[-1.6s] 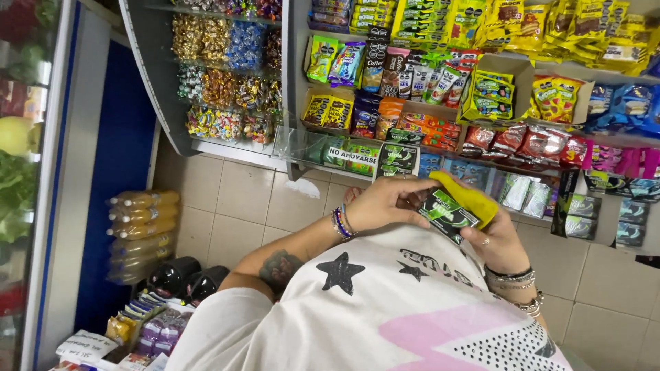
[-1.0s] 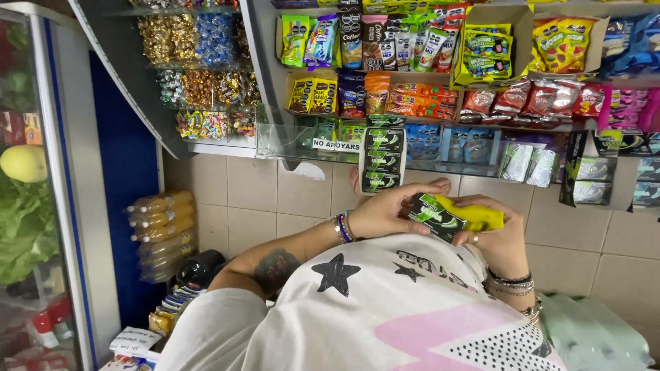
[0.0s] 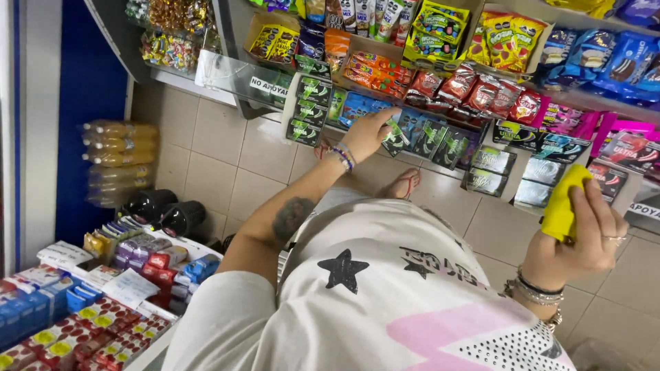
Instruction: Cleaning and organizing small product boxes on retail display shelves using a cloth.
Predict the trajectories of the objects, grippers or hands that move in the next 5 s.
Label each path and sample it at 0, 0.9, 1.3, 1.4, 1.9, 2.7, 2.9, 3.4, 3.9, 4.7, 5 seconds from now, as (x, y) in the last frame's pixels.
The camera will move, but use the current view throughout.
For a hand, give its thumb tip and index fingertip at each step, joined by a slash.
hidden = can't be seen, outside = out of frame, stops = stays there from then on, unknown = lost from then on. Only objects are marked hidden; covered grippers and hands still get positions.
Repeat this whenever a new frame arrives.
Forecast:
yellow cleaning cloth: (564, 203) (494, 197) (428, 179) (409, 165) (266, 112) (304, 127) (345, 145) (397, 169) (525, 220) (510, 206) (480, 192)
black and green gum packs: hidden hidden (292, 93) (287, 98) (224, 106) (248, 103) (282, 121) (353, 122) (381, 124) (391, 129) (383, 121)
left hand: (391, 129)/(399, 110) (304, 100)/(313, 77) (306, 113)/(303, 87) (306, 117)/(296, 86) (272, 128)/(266, 89) (252, 116)/(282, 75) (270, 126)/(307, 87) (350, 144)/(355, 95) (366, 120)/(386, 102) (398, 151)/(411, 113) (355, 134)/(362, 114)
right hand: (563, 193)/(577, 187) (498, 193)/(499, 180) (429, 182)/(432, 157) (409, 172)/(411, 146) (271, 118)/(254, 108) (273, 157)/(312, 102) (310, 165)/(343, 126) (396, 165)/(388, 157) (524, 221)/(531, 200) (511, 208)/(515, 189) (479, 191)/(484, 174)

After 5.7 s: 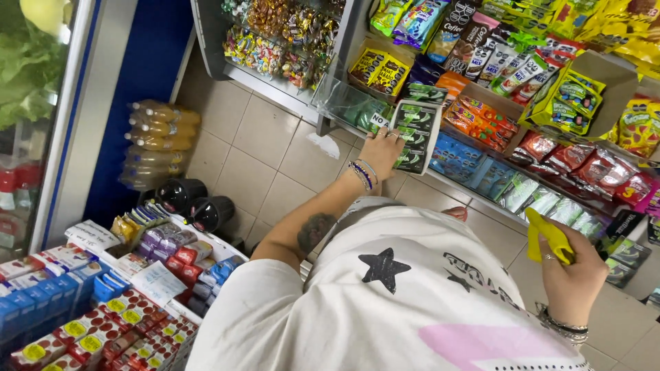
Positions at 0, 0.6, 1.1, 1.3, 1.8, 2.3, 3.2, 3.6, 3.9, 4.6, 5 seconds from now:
yellow cleaning cloth: (547, 237) (500, 202) (500, 176) (493, 175) (561, 177) (470, 164) (370, 188) (449, 151) (471, 173) (612, 323) (597, 307)
black and green cardboard gum display box: (412, 134) (386, 127) stops
black and green gum packs: hidden hidden (431, 142) (471, 152) (496, 191) (441, 184) (404, 184) (382, 184) (421, 175) (490, 177) (496, 178)
left hand: (392, 176)/(399, 143) (371, 150)/(372, 143) (411, 149)/(419, 129) (454, 172)/(464, 135) (461, 186)/(483, 158) (415, 166)/(415, 140) (370, 188)/(359, 168) (393, 200)/(378, 155) (414, 197)/(412, 155) (476, 157)/(512, 164) (442, 156)/(457, 151)
right hand: (546, 239)/(551, 220) (495, 206)/(502, 184) (495, 196)/(502, 166) (488, 186)/(470, 170) (567, 189)/(570, 153) (467, 195)/(455, 148) (399, 206)/(353, 200) (468, 155)/(457, 134) (470, 170)/(457, 138) (628, 325)/(629, 309) (610, 309)/(607, 291)

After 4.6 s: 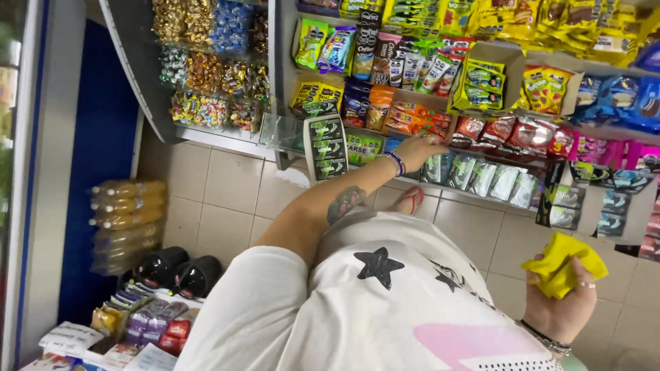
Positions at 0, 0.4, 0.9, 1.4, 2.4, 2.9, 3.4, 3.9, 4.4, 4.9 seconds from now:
yellow cleaning cloth: (563, 265) (552, 255) (535, 219) (519, 198) (495, 185) (476, 178) (398, 170) (400, 202) (440, 204) (452, 183)
black and green cardboard gum display box: (327, 145) (327, 145) (291, 135) (321, 137) (325, 145) (323, 150) stops
black and green gum packs: hidden hidden hidden hidden (313, 128) (311, 133) (364, 174) (386, 159) (418, 191) (458, 146)
left hand: (418, 153)/(450, 151) (387, 160)/(398, 153) (323, 146)/(333, 124) (327, 153)/(317, 127) (324, 156)/(317, 128) (308, 154)/(314, 137) (382, 200)/(376, 144) (378, 200)/(390, 137) (436, 212)/(444, 200) (427, 134)/(468, 126)
right hand: (573, 262)/(574, 248) (560, 253)/(556, 239) (539, 212)/(534, 202) (522, 190)/(522, 186) (491, 190)/(500, 174) (490, 175)/(489, 163) (401, 185)/(385, 162) (396, 225)/(385, 201) (424, 209)/(432, 184) (449, 198)/(443, 177)

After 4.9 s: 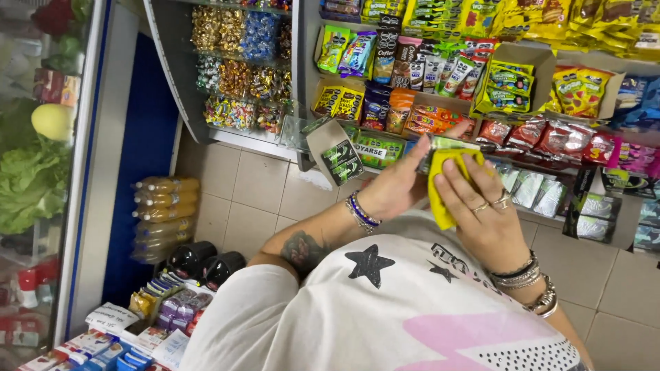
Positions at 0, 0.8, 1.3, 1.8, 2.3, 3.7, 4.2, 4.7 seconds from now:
yellow cleaning cloth: (450, 183) (562, 209) (526, 178) (449, 182) (407, 191) (331, 189) (451, 177) (430, 226)
black and green cardboard gum display box: (334, 151) (334, 151) (327, 149) (341, 153) (345, 157) (334, 200) stops
black and green gum packs: (454, 146) (428, 167) (439, 170) stops
black and green gum packs: hidden hidden hidden (342, 154) (345, 157) (332, 159) (379, 170) (398, 161)
left hand: (423, 134)/(469, 127) (433, 176)/(427, 152) (356, 144)/(354, 150) (345, 178)/(336, 146) (337, 162)/(337, 154) (318, 156)/(355, 149) (387, 171)/(378, 159) (403, 165)/(394, 148)
right hand: (447, 199)/(440, 178) (568, 211)/(566, 189) (531, 175)/(536, 161) (453, 180)/(454, 164) (409, 188)/(413, 175) (346, 197)/(322, 182) (464, 186)/(451, 162) (436, 204)/(432, 219)

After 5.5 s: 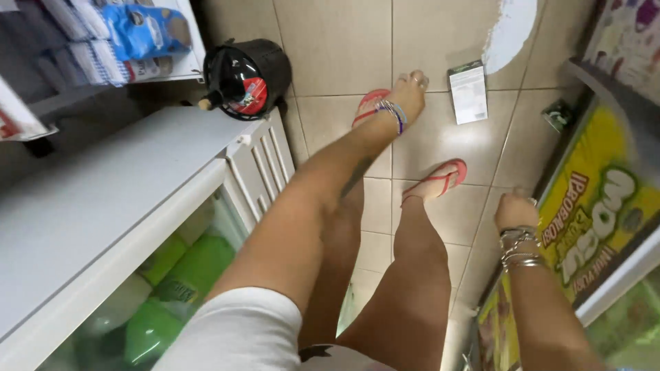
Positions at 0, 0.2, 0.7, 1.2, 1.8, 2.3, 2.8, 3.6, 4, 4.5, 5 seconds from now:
yellow cleaning cloth: hidden hidden hidden (457, 206) outside outside outside hidden outside outside outside
black and green cardboard gum display box: (468, 93) (468, 93) (457, 100) (406, 140) outside outside outside outside stops
black and green gum packs: (558, 115) (558, 115) (547, 121) (471, 151) outside outside outside hidden hidden outside outside
left hand: (392, 102)/(414, 94) (446, 131)/(451, 124) (459, 105)/(481, 99) (403, 125)/(402, 127) outside outside unknown
right hand: (504, 208)/(506, 206) (531, 168)/(535, 166) (539, 149)/(541, 138) (453, 178)/(460, 154) outside outside outside unknown

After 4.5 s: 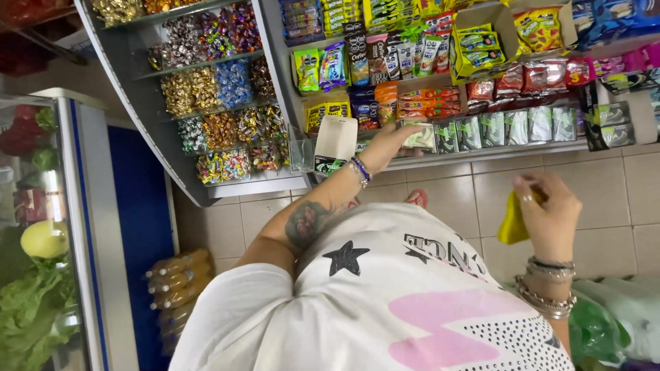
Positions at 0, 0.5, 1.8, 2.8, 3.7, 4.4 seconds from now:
yellow cleaning cloth: (517, 216) (548, 234) (455, 158) hidden (428, 149) (366, 222)
black and green cardboard gum display box: (335, 145) (335, 145) (358, 126) (368, 161) (334, 186) (363, 203)
black and green gum packs: (417, 136) (431, 137) hidden hidden hidden hidden
left hand: (422, 128)/(428, 120) (439, 140)/(435, 113) (336, 184)/(300, 163) (376, 196)/(358, 140) (291, 161)/(320, 116) (353, 169)/(398, 134)
right hand: (518, 181)/(523, 179) (551, 226)/(552, 227) (422, 164)/(432, 161) (371, 165)/(361, 158) (433, 153)/(437, 131) (382, 221)/(366, 227)

